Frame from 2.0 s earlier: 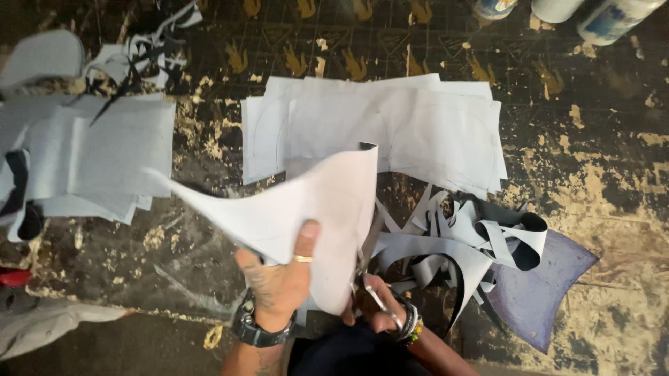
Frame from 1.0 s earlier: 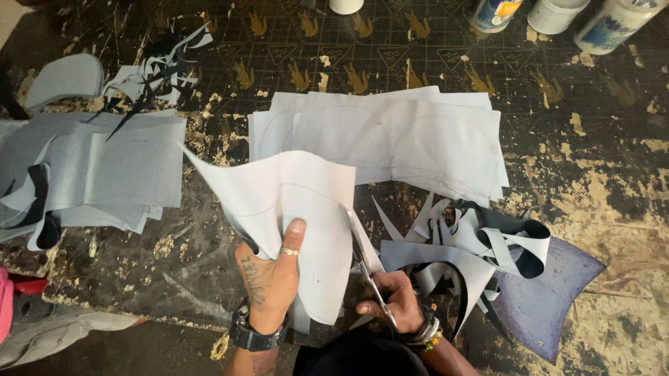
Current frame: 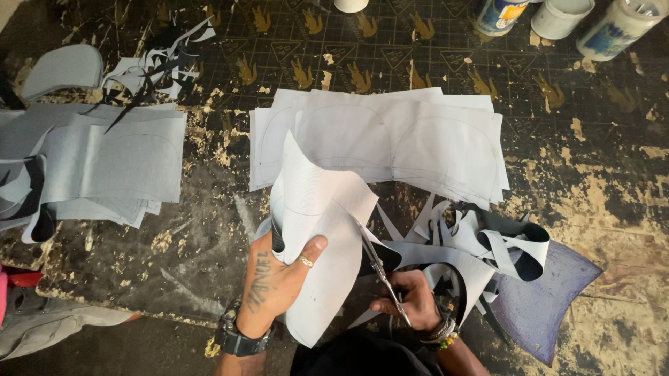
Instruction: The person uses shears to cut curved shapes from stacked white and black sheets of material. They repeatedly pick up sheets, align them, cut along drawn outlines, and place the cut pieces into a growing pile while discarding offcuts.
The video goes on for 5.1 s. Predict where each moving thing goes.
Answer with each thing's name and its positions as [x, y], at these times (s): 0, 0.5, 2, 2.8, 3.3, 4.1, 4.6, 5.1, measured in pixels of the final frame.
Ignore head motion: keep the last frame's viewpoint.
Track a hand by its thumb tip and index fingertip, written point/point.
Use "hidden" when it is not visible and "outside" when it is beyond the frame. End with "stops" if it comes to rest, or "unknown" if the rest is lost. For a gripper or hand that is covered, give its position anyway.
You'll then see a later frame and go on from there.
metal shears: [380, 272] [381, 273] [385, 275] [393, 279] [390, 278] [393, 282] [380, 294] [394, 280]
white sheet with curved outline: [322, 235] [321, 247] [324, 242] [331, 243] [332, 246] [324, 257] [361, 228] [343, 230]
left hand: [322, 241]/[317, 234] [326, 254]/[311, 251] [320, 258]/[313, 250] [309, 240]/[304, 238] [310, 240]/[301, 236] [313, 244]/[306, 231] [304, 222]/[326, 202] [304, 212]/[291, 201]
right hand: [372, 306]/[388, 301] [374, 307]/[393, 301] [384, 309]/[402, 308] [392, 319]/[403, 306] [391, 320]/[402, 304] [395, 315]/[404, 314] [380, 339]/[390, 336] [382, 313]/[382, 310]

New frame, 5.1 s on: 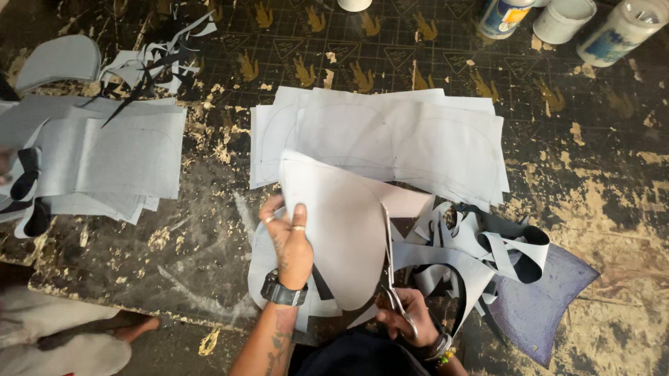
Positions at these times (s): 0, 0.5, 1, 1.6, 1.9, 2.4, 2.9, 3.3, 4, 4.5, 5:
metal shears: [390, 280] [385, 277] [387, 262] [392, 271] [390, 275] [388, 274] [389, 272] [387, 273] [397, 266] [411, 275] [404, 277]
white sheet with curved outline: [340, 230] [329, 225] [332, 225] [327, 233] [328, 239] [329, 253] [335, 269] [332, 273] [313, 227] [311, 226] [325, 236]
left hand: [300, 211]/[287, 200] [321, 227]/[286, 193] [328, 235]/[300, 202] [323, 241]/[306, 203] [325, 253]/[317, 210] [327, 259]/[325, 220] [339, 277]/[346, 235] [336, 278]/[345, 237] [289, 217]/[234, 187] [292, 259]/[297, 255] [314, 272]/[321, 269]
right hand: [377, 313]/[377, 310] [383, 321]/[378, 308] [376, 302]/[377, 290] [385, 310]/[396, 308] [383, 316]/[385, 300] [378, 308]/[393, 306] [381, 309]/[387, 299] [376, 302]/[384, 299] [387, 299]/[395, 301] [398, 300]/[404, 303] [395, 307]/[400, 310]

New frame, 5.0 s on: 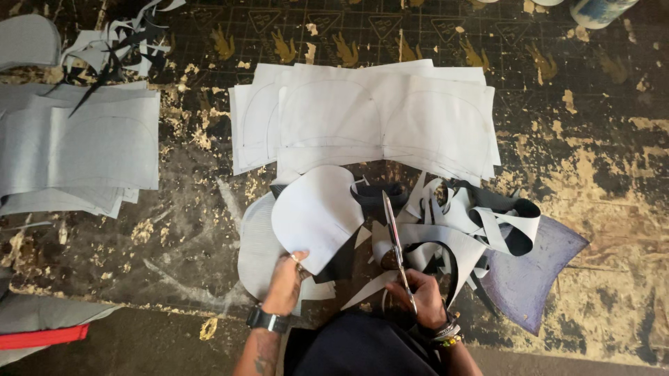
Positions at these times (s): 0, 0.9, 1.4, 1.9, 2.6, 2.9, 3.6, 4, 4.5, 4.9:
metal shears: [398, 256] [371, 278] [367, 276] [363, 270] [388, 284] [383, 300] [398, 297] [390, 283] [388, 285] [385, 287]
white sheet with curved outline: [317, 216] [269, 229] [278, 236] [287, 234] [345, 225] [344, 251] [345, 252] [327, 238] stops
left hand: [307, 253]/[314, 250] [337, 240]/[326, 221] [343, 247]/[345, 229] [346, 254]/[347, 237] [275, 232]/[265, 208] [300, 219]/[334, 213] [316, 241]/[339, 221] [330, 250]/[324, 221] stops
right hand: [389, 286]/[394, 288] [374, 326]/[371, 299] [369, 323]/[367, 296] [357, 308]/[375, 306] [382, 312]/[383, 292] [385, 329]/[377, 294] [396, 320]/[398, 324] [394, 323]/[401, 315] [385, 321]/[393, 314] [380, 319]/[390, 317]

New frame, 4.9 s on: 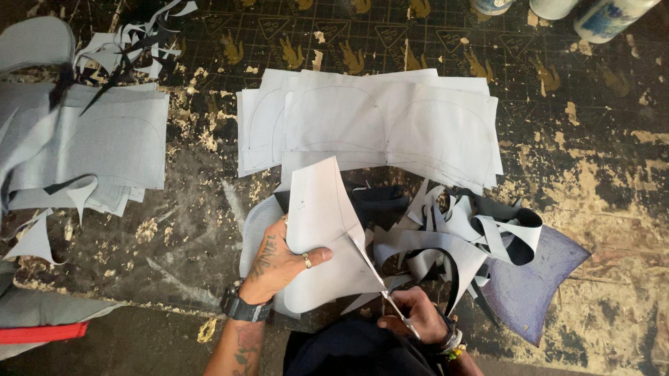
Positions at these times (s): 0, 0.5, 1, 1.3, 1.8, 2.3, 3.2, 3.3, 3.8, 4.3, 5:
metal shears: [385, 290] [381, 288] [379, 286] [380, 289] [386, 301] [382, 298] [382, 272] [383, 261] [433, 251] [427, 257] [453, 248]
white sheet with curved outline: [324, 238] [323, 239] [322, 239] [322, 238] [334, 247] [338, 247] [350, 255] [344, 257] [253, 300] [281, 239] [301, 255]
large black triangular offcut: [282, 201] [282, 201] [282, 201] [282, 201] [282, 201] [282, 201] [282, 201] [282, 201] [282, 201] [366, 229] [403, 232]
left hand: [330, 253]/[324, 221] [329, 253]/[325, 218] [328, 253]/[323, 218] [329, 253]/[324, 218] [340, 260]/[334, 227] [350, 272]/[344, 244] [360, 288]/[355, 255] [357, 288]/[349, 256] [264, 321]/[259, 280] [366, 264]/[366, 247] [307, 256]/[288, 202]
right hand: [380, 323]/[389, 320] [392, 332]/[393, 323] [380, 328]/[391, 320] [376, 325]/[386, 318] [366, 319]/[366, 305] [368, 303]/[380, 280] [364, 299]/[366, 294] [366, 297]/[366, 295] [411, 282]/[411, 290] [405, 285]/[407, 291] [427, 278]/[426, 284]

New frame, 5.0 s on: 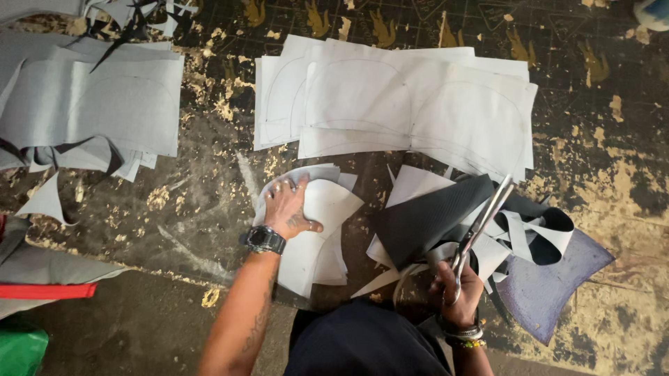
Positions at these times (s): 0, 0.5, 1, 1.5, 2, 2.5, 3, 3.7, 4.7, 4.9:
metal shears: [473, 236] [474, 240] [472, 238] [467, 239] [465, 239] [462, 239] stops
white sheet with curved outline: [314, 230] [309, 233] [306, 225] [306, 223] [309, 226] [301, 227] [298, 226] [304, 227] [311, 228] [307, 232]
stack of curved white cut pieces: [308, 232] [308, 232] [308, 232] [308, 232] [308, 232] [308, 232] [308, 232] [308, 232] [331, 221] [336, 220]
left hand: [319, 231]/[303, 174] [319, 233]/[303, 191] [315, 206]/[274, 164] [315, 205]/[269, 177] [333, 208]/[298, 165] [316, 196]/[295, 166] [287, 187]/[286, 178] [301, 184]/[298, 172] [314, 180]/[319, 176] [303, 191]/[306, 186]

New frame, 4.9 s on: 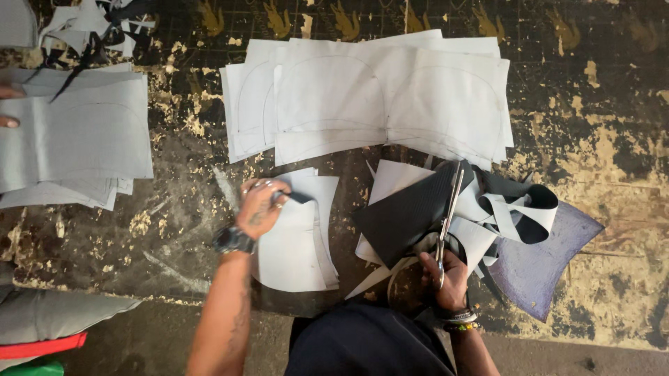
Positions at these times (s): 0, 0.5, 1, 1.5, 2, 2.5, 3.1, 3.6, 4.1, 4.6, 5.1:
white sheet with curved outline: [293, 238] [299, 234] [299, 235] [287, 229] stops
left hand: [285, 197]/[287, 192] [315, 179]/[319, 170] [309, 186]/[314, 178] [273, 181]/[284, 171] [289, 183]/[299, 170] [276, 206]/[258, 186] [274, 216]/[239, 201] [330, 236]/[277, 201] [317, 236]/[274, 208] [310, 230]/[293, 225] [325, 235]/[295, 220]

